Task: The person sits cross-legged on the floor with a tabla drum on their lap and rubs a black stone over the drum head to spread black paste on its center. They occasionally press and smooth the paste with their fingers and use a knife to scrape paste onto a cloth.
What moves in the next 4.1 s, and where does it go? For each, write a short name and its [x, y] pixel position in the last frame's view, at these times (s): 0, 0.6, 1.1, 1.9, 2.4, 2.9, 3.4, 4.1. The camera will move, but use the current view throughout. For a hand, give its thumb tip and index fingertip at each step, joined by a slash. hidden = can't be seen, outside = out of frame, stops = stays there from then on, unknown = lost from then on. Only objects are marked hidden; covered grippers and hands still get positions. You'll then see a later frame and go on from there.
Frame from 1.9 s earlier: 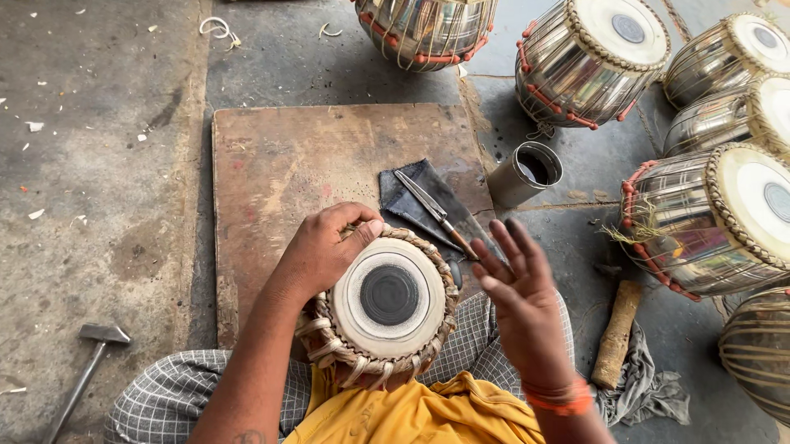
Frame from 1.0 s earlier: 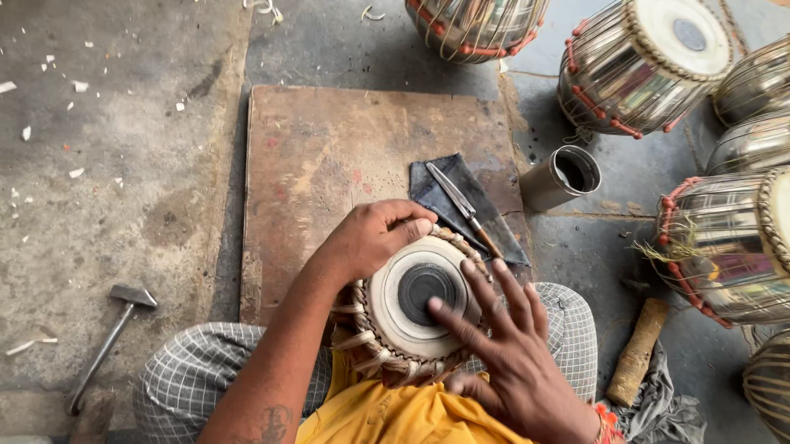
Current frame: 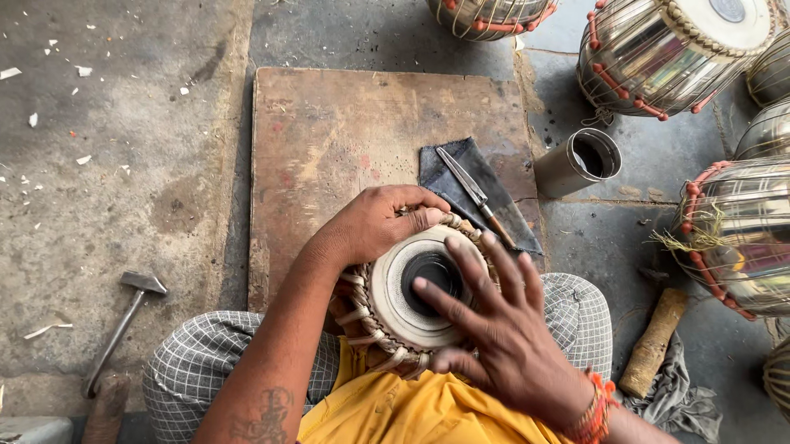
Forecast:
left hand: [439, 217]/[444, 208] [439, 214]/[443, 209] [425, 208]/[417, 193] [222, 211]/[217, 160] [89, 246]/[86, 189] [169, 187]/[165, 107] [437, 219]/[442, 218] [410, 210]/[394, 214]
right hand: [439, 362]/[424, 284] [442, 353]/[436, 274] [454, 371]/[440, 292] [460, 312]/[468, 246] [460, 317]/[473, 253] [441, 338]/[434, 258] [446, 379]/[435, 290] [462, 361]/[452, 289]

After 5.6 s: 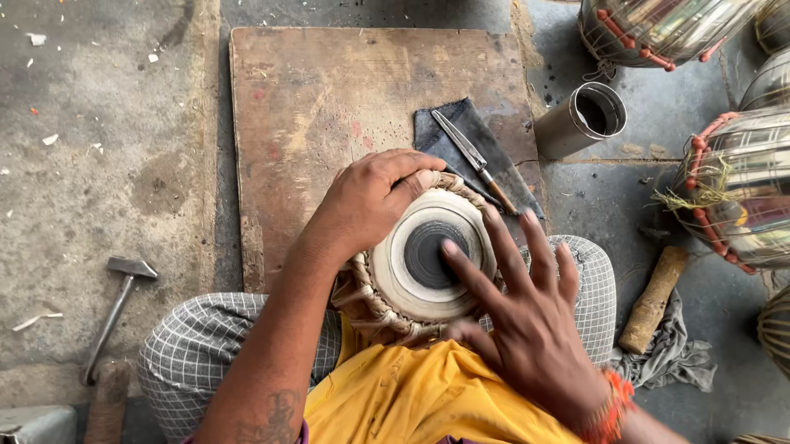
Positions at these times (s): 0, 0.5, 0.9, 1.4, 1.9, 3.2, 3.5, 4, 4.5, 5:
left hand: [430, 178]/[437, 167] [411, 174]/[417, 162] [401, 167]/[406, 152] [422, 180]/[424, 174] [395, 173]/[386, 170] [412, 187]/[418, 178] [414, 187]/[407, 159] [424, 191]/[436, 183] [411, 184]/[424, 177] [422, 188]/[424, 189]
right hand: [434, 324]/[439, 239] [444, 336]/[434, 253] [440, 318]/[433, 249] [439, 348]/[436, 258] [442, 328]/[436, 257] [432, 342]/[410, 256] [468, 365]/[451, 282] [441, 363]/[425, 272] [424, 333]/[411, 253] [442, 327]/[435, 249]

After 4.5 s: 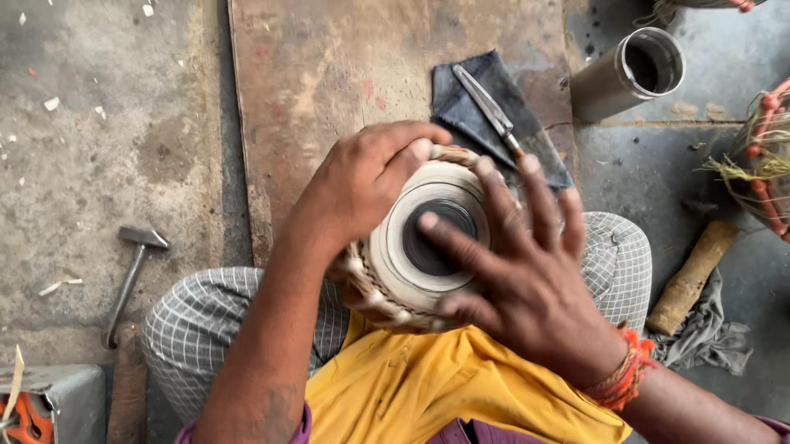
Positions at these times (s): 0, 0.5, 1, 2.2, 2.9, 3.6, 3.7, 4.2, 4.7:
left hand: [427, 147]/[442, 139] [440, 152]/[442, 153] [447, 140]/[442, 96] [403, 142]/[389, 142] [449, 146]/[456, 136] [446, 141]/[433, 96] [455, 147]/[458, 125] [427, 140]/[438, 123] [440, 141]/[444, 140]
right hand: [437, 313]/[425, 226] [456, 307]/[452, 221] [453, 335]/[444, 246] [441, 308]/[443, 226] [444, 338]/[443, 241] [462, 335]/[461, 245] [455, 343]/[450, 255] [435, 303]/[436, 214] [448, 304]/[451, 221]

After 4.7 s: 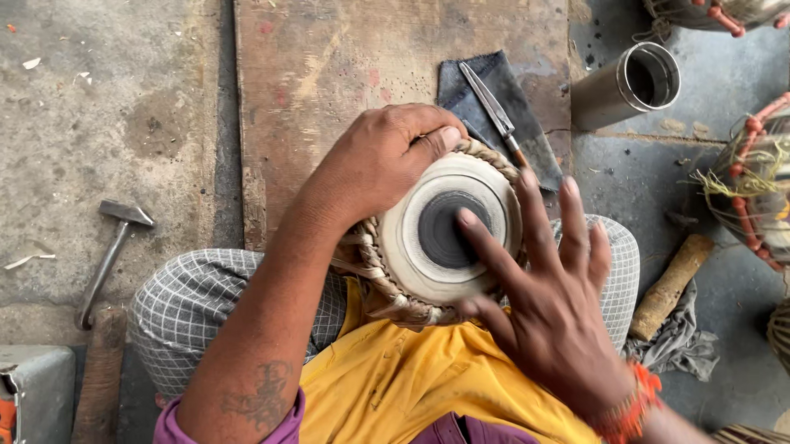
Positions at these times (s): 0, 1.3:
left hand: [451, 136]/[452, 135] [457, 131]/[470, 102]
right hand: [452, 299]/[459, 216] [431, 338]/[435, 242]

